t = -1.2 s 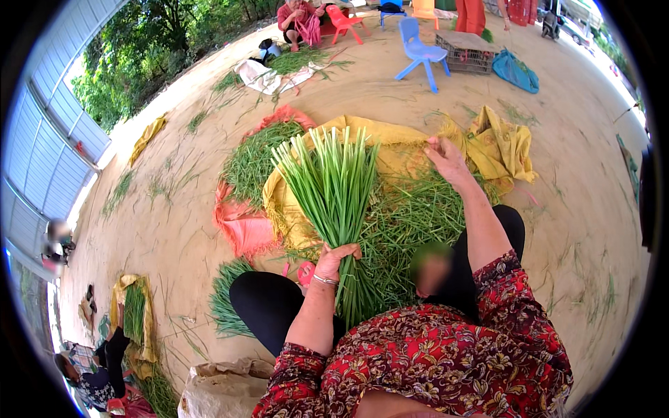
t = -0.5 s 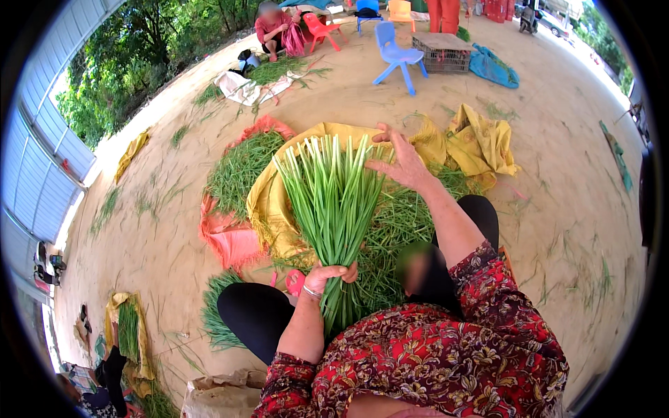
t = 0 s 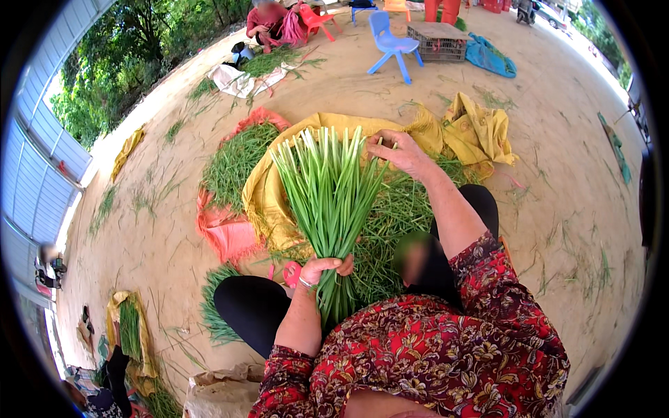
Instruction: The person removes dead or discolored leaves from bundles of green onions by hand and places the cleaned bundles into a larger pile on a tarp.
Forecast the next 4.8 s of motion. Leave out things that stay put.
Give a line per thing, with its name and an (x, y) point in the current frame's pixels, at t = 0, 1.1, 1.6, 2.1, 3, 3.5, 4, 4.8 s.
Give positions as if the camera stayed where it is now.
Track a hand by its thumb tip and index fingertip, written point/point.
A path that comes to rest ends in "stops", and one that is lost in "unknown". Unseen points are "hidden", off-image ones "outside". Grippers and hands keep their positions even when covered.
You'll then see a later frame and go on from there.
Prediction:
bundle of green onions: (329, 216) (351, 223) (346, 224) (364, 228) (332, 221) (328, 208) (356, 220) (366, 217)
left hand: (340, 262)/(357, 239) (344, 277)/(369, 262) (341, 278)/(363, 262) (351, 281)/(367, 265) (344, 256)/(347, 246) (346, 248)/(350, 234) (351, 244)/(356, 228) (358, 241)/(354, 229)
right hand: (370, 150)/(371, 146) (379, 166)/(373, 157) (373, 140)/(369, 138) (390, 169)/(376, 150) (473, 91)/(478, 85) (388, 135)/(383, 139) (358, 147)/(360, 149) (358, 155)/(356, 153)

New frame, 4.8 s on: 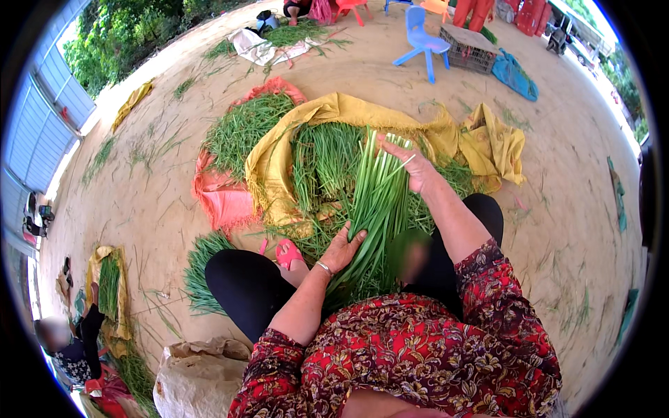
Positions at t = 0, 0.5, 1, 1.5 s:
left hand: (364, 232)/(361, 219) (358, 230)/(352, 214) (368, 238)/(365, 217) (350, 227)/(355, 216)
right hand: (382, 144)/(378, 141) (397, 151)/(378, 137) (372, 154)/(374, 144) (378, 150)/(379, 142)

